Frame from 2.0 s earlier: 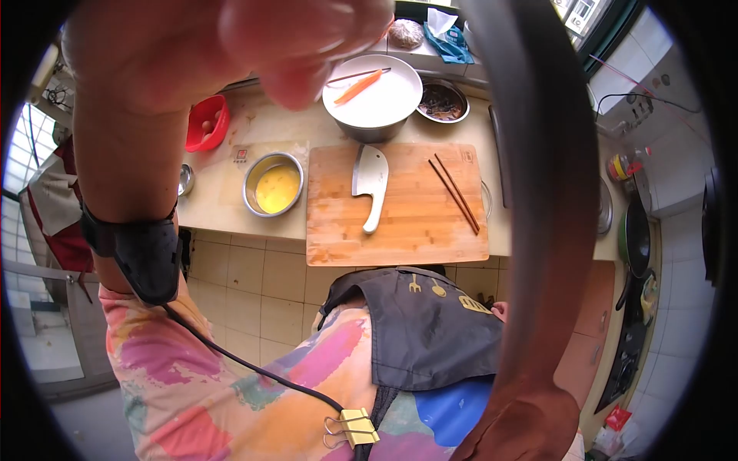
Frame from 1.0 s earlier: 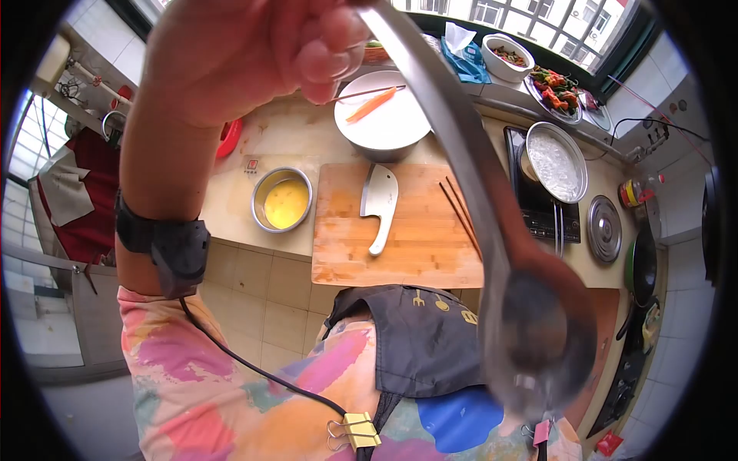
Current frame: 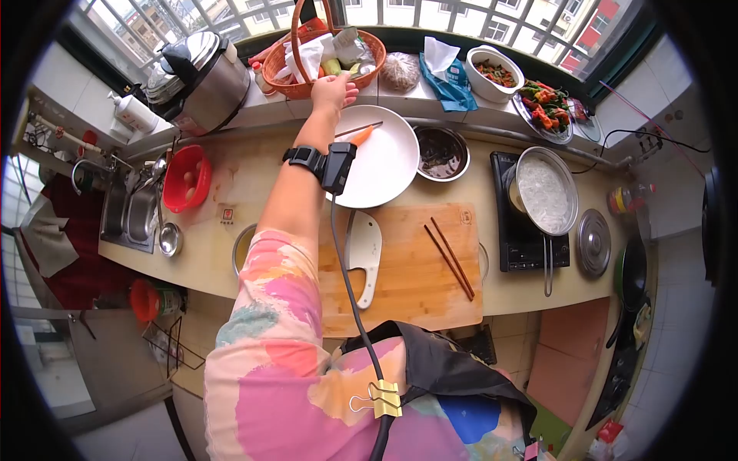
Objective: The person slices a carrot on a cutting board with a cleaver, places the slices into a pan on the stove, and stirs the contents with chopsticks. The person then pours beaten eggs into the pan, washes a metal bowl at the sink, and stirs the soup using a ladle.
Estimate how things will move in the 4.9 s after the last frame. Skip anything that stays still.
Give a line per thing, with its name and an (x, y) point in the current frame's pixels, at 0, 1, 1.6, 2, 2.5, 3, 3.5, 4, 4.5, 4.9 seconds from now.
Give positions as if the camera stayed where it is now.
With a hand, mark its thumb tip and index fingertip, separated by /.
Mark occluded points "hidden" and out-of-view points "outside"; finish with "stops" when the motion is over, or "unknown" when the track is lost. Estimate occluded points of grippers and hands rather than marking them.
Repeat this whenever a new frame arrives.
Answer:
orange carrot: (360, 137) (342, 223) (370, 294) (377, 289) (361, 278) stops
white-handled cleaver: (364, 250) (366, 248) (414, 241) (422, 262) (401, 284) (400, 281) (398, 284) (407, 266) (390, 278) (406, 271)
left hand: (348, 76)/(344, 79) (320, 243)/(325, 238) (356, 295)/(355, 292) (368, 288)/(369, 278) (383, 298)/(390, 293) (381, 297)/(388, 292) stops
right hand: (489, 373)/(490, 371) (367, 296)/(365, 285) (432, 268)/(436, 252) (429, 288)/(431, 274) (414, 305)/(413, 297) (410, 300)/(405, 288) (409, 304)/(408, 297) (410, 288)/(412, 276) (399, 300)/(397, 289) (409, 290)/(410, 277)

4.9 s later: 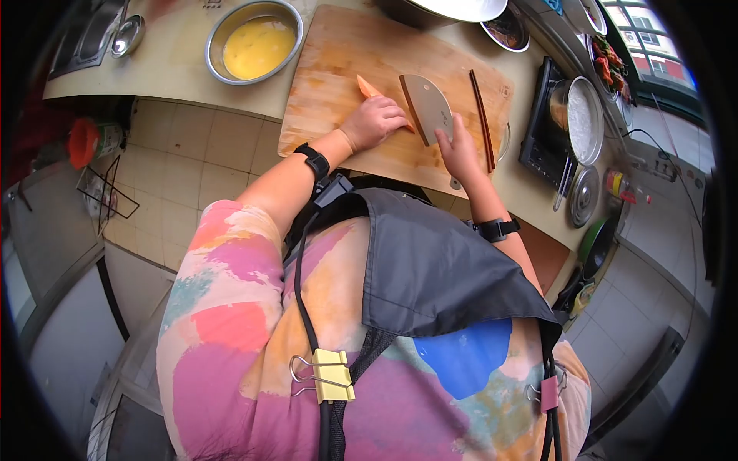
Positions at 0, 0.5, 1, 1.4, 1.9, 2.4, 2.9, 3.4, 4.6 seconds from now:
orange carrot: (372, 92) (372, 92) (371, 93) (371, 92) (371, 91) (408, 110) (401, 111) stops
white-handled cleaver: (429, 112) (414, 115) (418, 105) (410, 112) (395, 94) (440, 107) (425, 125) (422, 102) (398, 98)
left hand: (396, 127)/(405, 123) (393, 124)/(404, 120) (393, 124)/(404, 120) (395, 124)/(401, 117) (394, 122)/(401, 118) (403, 125)/(409, 122) (389, 114)/(396, 107) (387, 115)/(395, 109) (389, 120)/(396, 116)
right hand: (439, 130)/(445, 116) (430, 139)/(433, 123) (426, 125)/(434, 111) (428, 134)/(434, 118) (413, 117)/(416, 104) (451, 131)/(456, 118) (440, 150)/(442, 134) (433, 128)/(435, 112) (415, 121)/(419, 112)

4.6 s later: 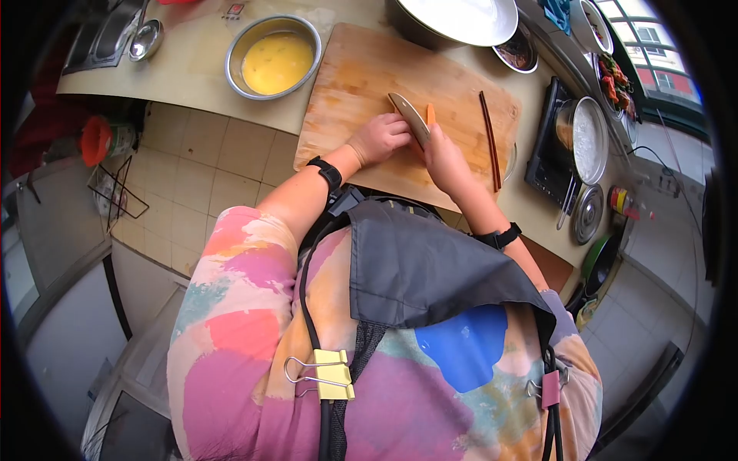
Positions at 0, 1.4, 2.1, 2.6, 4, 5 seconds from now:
orange carrot: (415, 129) (420, 135) (431, 119) (431, 119) (421, 127) (415, 136)
white-handled cleaver: (412, 120) (424, 141) (426, 138) (423, 135) (418, 133) (417, 131)
left hand: (402, 140)/(409, 137) (402, 139)/(411, 136) (440, 158)/(438, 148) (436, 149)/(437, 143) (396, 135)/(407, 131) (398, 138)/(407, 131)
right hand: (427, 142)/(431, 134) (442, 169)/(444, 154) (447, 169)/(443, 158) (441, 164)/(443, 147) (436, 159)/(439, 150) (432, 158)/(438, 142)

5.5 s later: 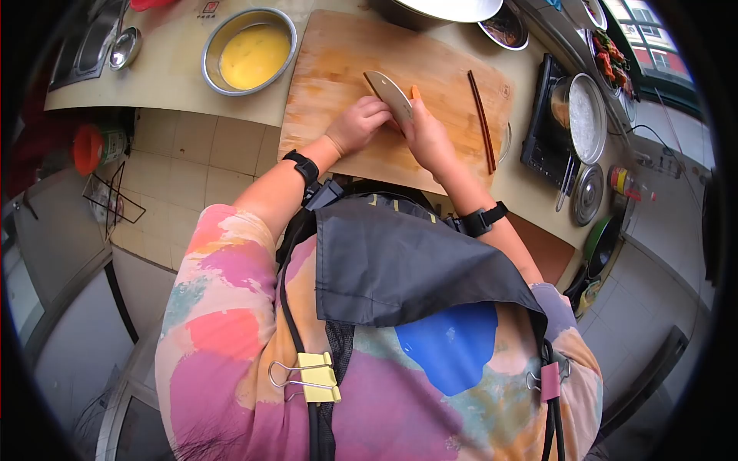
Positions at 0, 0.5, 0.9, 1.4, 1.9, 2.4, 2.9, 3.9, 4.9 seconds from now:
orange carrot: (398, 119) (408, 116) (402, 117) (389, 117) (402, 115) (398, 109) (393, 114) (391, 120) (396, 103)
white-handled cleaver: (392, 99) (398, 113) (407, 123) (412, 119) (398, 116) (392, 112) (395, 108) (386, 97) (379, 101)
right hand: (406, 121)/(411, 107) (415, 137)/(423, 119) (426, 144)/(428, 133) (425, 137)/(429, 120) (424, 134)/(426, 128) (412, 129)/(418, 121) (414, 128)/(421, 117) (405, 115)/(411, 99) (397, 121)/(403, 107)

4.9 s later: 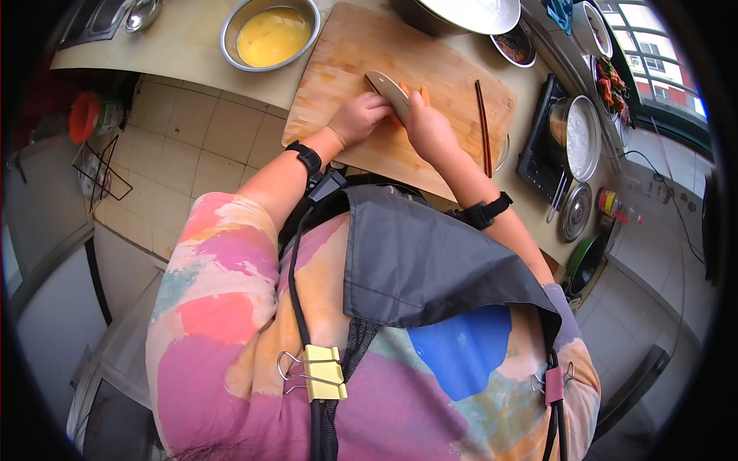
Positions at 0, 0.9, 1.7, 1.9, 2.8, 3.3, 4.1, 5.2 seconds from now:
orange carrot: (407, 100) (399, 112) (406, 111) (421, 100) (411, 111) (409, 106) (585, 145) (575, 139)
white-handled cleaver: (392, 96) (416, 119) (402, 109) (402, 107) (450, 145) (428, 134) (603, 180) (535, 138)
left hand: (382, 117)/(391, 112) (385, 115)/(391, 110) (384, 118)/(393, 112) (385, 117)/(393, 112) (404, 141)/(399, 88) (414, 143)/(416, 92) (586, 162)/(592, 136) (368, 90)/(367, 78)
right hand: (406, 116)/(414, 104) (427, 135)/(436, 123) (419, 129)/(427, 120) (413, 123)/(423, 107) (449, 150)/(454, 142) (432, 138)/(430, 127) (601, 178)/(598, 171) (536, 151)/(532, 144)

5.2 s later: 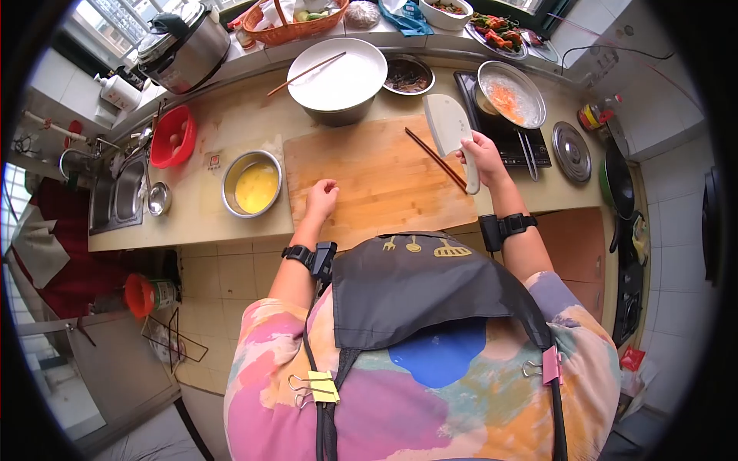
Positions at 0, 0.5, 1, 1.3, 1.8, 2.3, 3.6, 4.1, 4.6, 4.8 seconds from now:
white-handled cleaver: (451, 131) (404, 167) stops
pair of brown chopsticks: (437, 159) (437, 159) (444, 157) (435, 144) (486, 124) (541, 122) (533, 111) (535, 104) (538, 113) (530, 104)
left hand: (337, 189)/(332, 182) (345, 194)/(335, 183) (367, 184)/(358, 178) (440, 147)/(450, 157) (456, 135)/(460, 140) (334, 183)/(323, 171) stops
right hand: (463, 139)/(457, 138) (423, 169)/(422, 164) (464, 186)/(465, 183) (465, 167)/(466, 166) (501, 138)/(500, 137) (555, 119)/(551, 119) (546, 108)/(543, 110) (550, 102)/(546, 102) (547, 109)/(544, 113) (542, 103)/(538, 106)

